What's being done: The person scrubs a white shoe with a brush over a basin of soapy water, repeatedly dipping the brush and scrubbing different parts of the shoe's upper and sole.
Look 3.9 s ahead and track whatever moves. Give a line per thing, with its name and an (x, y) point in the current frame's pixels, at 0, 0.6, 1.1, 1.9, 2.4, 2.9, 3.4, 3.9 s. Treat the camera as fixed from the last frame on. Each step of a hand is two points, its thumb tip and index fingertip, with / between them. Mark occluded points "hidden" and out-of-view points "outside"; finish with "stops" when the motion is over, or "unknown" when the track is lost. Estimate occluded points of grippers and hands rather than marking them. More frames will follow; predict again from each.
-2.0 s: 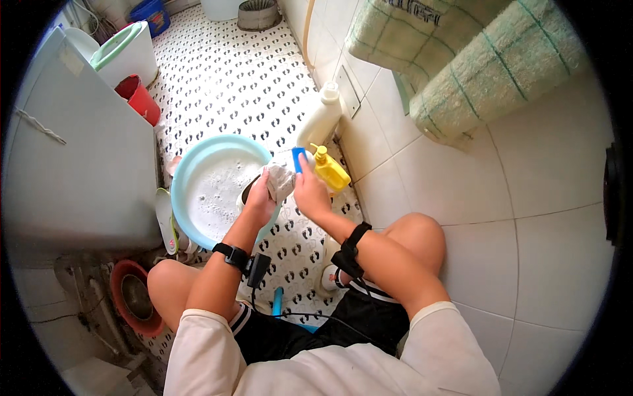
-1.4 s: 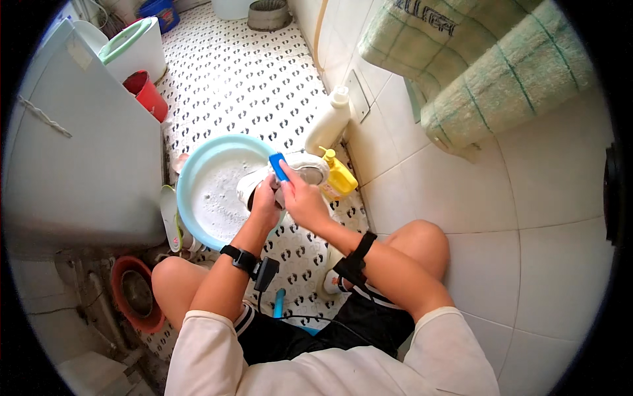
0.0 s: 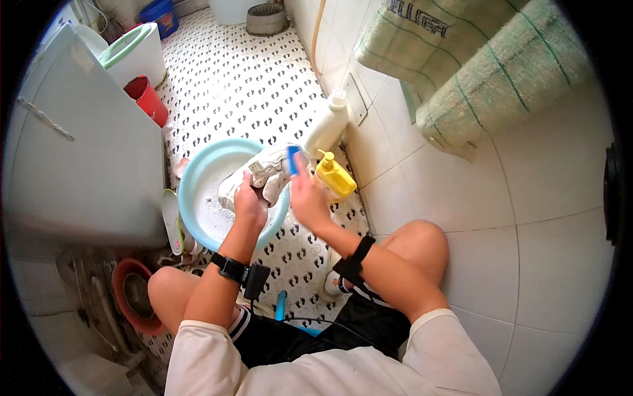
white sneaker: (263, 172) (263, 171) (256, 177) (260, 182) (269, 187) (253, 188) (248, 187) (243, 188)
blue scrub brush: (295, 161) (303, 151) (271, 165) (265, 164) (266, 142) (254, 169) (249, 165) (241, 166)
left hand: (245, 166)/(261, 160) (248, 166)/(264, 161) (242, 167)/(261, 169) (265, 185)/(267, 199) (271, 201)/(266, 203) (261, 201)/(251, 206) (257, 204)/(250, 205) (256, 204)/(253, 198)
right hand: (293, 174)/(300, 151) (300, 164)/(307, 142) (281, 178)/(275, 158) (280, 178)/(267, 155) (276, 165)/(267, 139) (265, 189)/(256, 159) (259, 182)/(252, 151) (253, 185)/(242, 156)

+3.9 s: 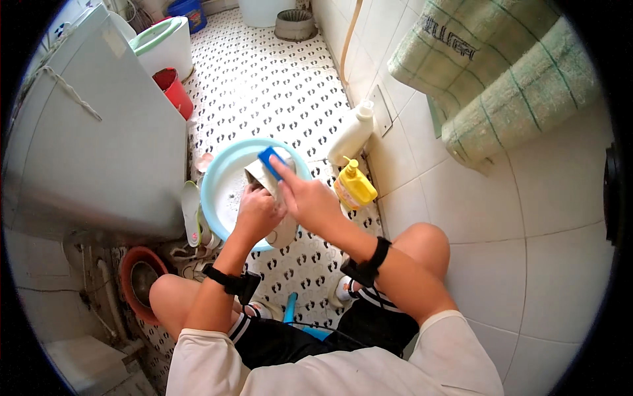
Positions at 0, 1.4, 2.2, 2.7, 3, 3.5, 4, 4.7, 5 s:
white sneaker: (271, 186) (257, 184) (249, 184) (244, 179) (247, 179) (253, 179) (260, 179) (249, 179) (259, 184)
blue scrub brush: (273, 164) (261, 190) (254, 191) (266, 180) (260, 182) (269, 169) (258, 180) (280, 163) (301, 155)
left hand: (282, 203)/(279, 197) (245, 182)/(259, 184) (228, 178)/(244, 174) (225, 179)/(237, 172) (226, 179)/(241, 171) (235, 177)/(251, 168) (236, 180)/(252, 172) (226, 178)/(238, 169) (229, 181)/(246, 173)
right hand: (283, 183)/(276, 154) (271, 207)/(263, 178) (266, 207)/(256, 181) (270, 197)/(268, 170) (265, 201)/(262, 172) (272, 187)/(267, 160) (267, 194)/(260, 168) (281, 180)/(280, 154) (289, 184)/(301, 168)

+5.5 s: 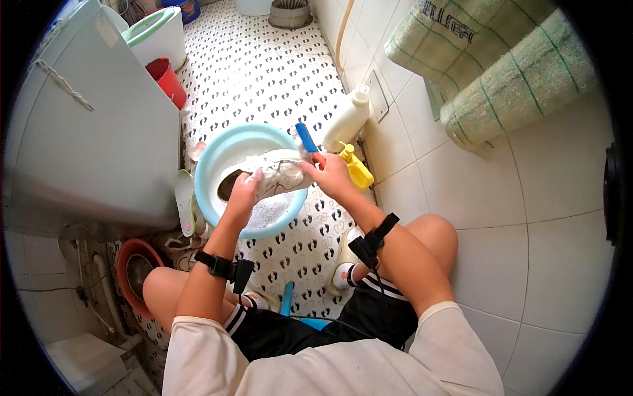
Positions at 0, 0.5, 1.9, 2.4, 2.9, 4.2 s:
white sneaker: (268, 173) (261, 173) (259, 167) stops
blue scrub brush: (308, 141) (294, 156) (269, 158) (259, 176) (276, 158) (277, 176)
left hand: (264, 169)/(266, 166) (249, 160)/(264, 157) (235, 158)/(252, 147) (239, 162)/(255, 152) (237, 161)/(252, 150) (234, 163)/(248, 152)
right hand: (300, 161)/(304, 156) (298, 175)/(301, 147) (276, 179)/(273, 149) (267, 192)/(270, 160) (279, 178)/(285, 148) (274, 198)/(284, 172)

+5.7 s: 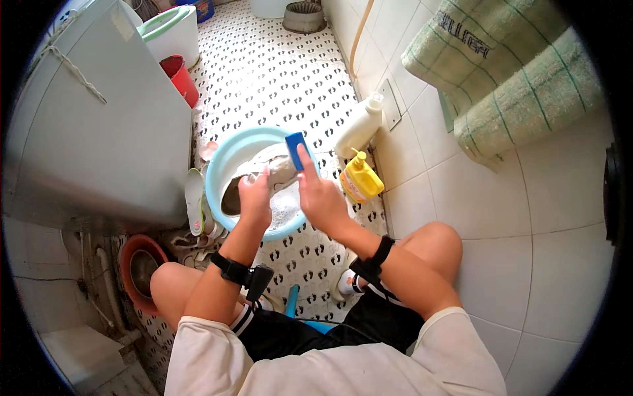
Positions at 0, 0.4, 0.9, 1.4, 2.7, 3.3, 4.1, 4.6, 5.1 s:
white sneaker: (264, 174) (256, 177) (266, 184) (271, 187) (277, 193) (268, 191) (267, 192) (262, 185) (249, 181)
blue scrub brush: (298, 152) (293, 161) (288, 171) (290, 176) (296, 169) (281, 171) (280, 177) (277, 171) (277, 188)
left hand: (264, 162)/(261, 160) (251, 163)/(254, 162) (264, 166)/(268, 165) (272, 170)/(270, 164) (270, 179)/(277, 173) (258, 177)/(266, 171) (263, 180)/(269, 179) (258, 172)/(264, 172) (243, 164)/(248, 162)
right hand: (300, 175)/(306, 143) (306, 175)/(300, 151) (300, 185)/(290, 166) (301, 185)/(294, 169) (302, 177)/(299, 159) (290, 183)/(287, 164) (286, 185)/(283, 169) (285, 187)/(283, 166) (288, 204)/(283, 178)

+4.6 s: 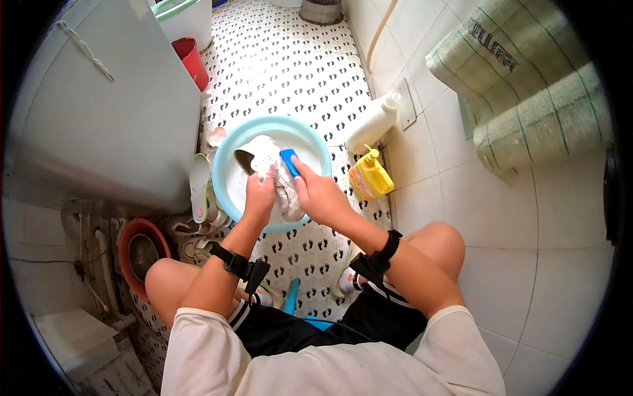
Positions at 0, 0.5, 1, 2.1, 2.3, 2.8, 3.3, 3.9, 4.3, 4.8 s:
white sneaker: (273, 176) (260, 171) (277, 180) (267, 172) (277, 180) (289, 171) (283, 166) (277, 174) (282, 178) (274, 182)
blue scrub brush: (291, 163) (289, 180) (309, 144) (310, 164) (308, 152) (322, 135) (305, 139) (289, 159) (292, 157) (284, 155)
left hand: (270, 162)/(275, 163) (254, 153)/(259, 151) (278, 163)/(280, 163) (267, 161)/(269, 154) (277, 166)/(279, 162) (283, 165)/(290, 163) (287, 168)/(282, 160) (268, 153)/(277, 150) (271, 156)/(283, 155) (262, 156)/(269, 154)
right hand: (298, 180)/(296, 158) (300, 198)/(296, 171) (309, 165)/(320, 146) (322, 169)/(316, 149) (316, 165)/(315, 147) (310, 162)/(319, 153) (316, 156)/(316, 129) (300, 178)/(300, 146) (301, 178)/(304, 145) (294, 174)/(298, 141)

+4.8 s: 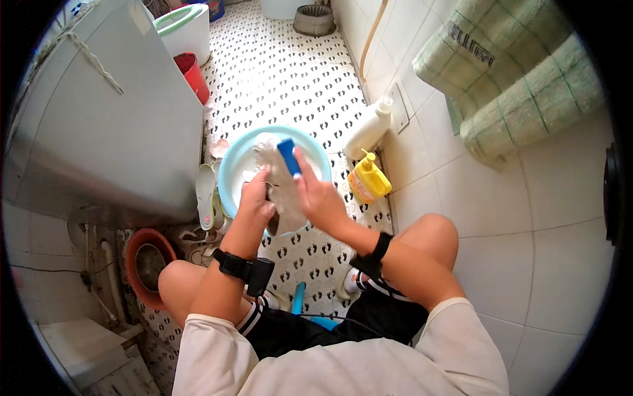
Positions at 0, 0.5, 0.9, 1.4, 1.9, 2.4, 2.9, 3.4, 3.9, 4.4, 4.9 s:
white sneaker: (280, 186) (278, 188) (272, 186) (266, 185) (276, 178) (269, 178) (261, 179) (281, 177) (266, 178) (270, 178) (253, 173)
blue scrub brush: (290, 158) (285, 161) (283, 158) (286, 172) (295, 162) (284, 163) (277, 180) (296, 146) (279, 166) (285, 165) (277, 187)
left hand: (269, 161)/(274, 160) (265, 163)/(271, 162) (259, 164)/(265, 160) (245, 162)/(256, 161) (266, 168)/(274, 165) (257, 168)/(267, 164) (248, 170)/(258, 164) (265, 167)/(272, 161) (257, 164)/(265, 160) (256, 167)/(262, 162) (243, 165)/(248, 161)
right hand: (299, 176)/(302, 146) (295, 177)/(294, 148) (291, 173)/(291, 145) (282, 203)/(279, 190) (289, 173)/(282, 176) (292, 178)/(287, 159) (287, 191)/(283, 172) (299, 162)/(297, 140) (286, 179)/(284, 155) (291, 178)/(289, 157) (287, 201)/(282, 179)

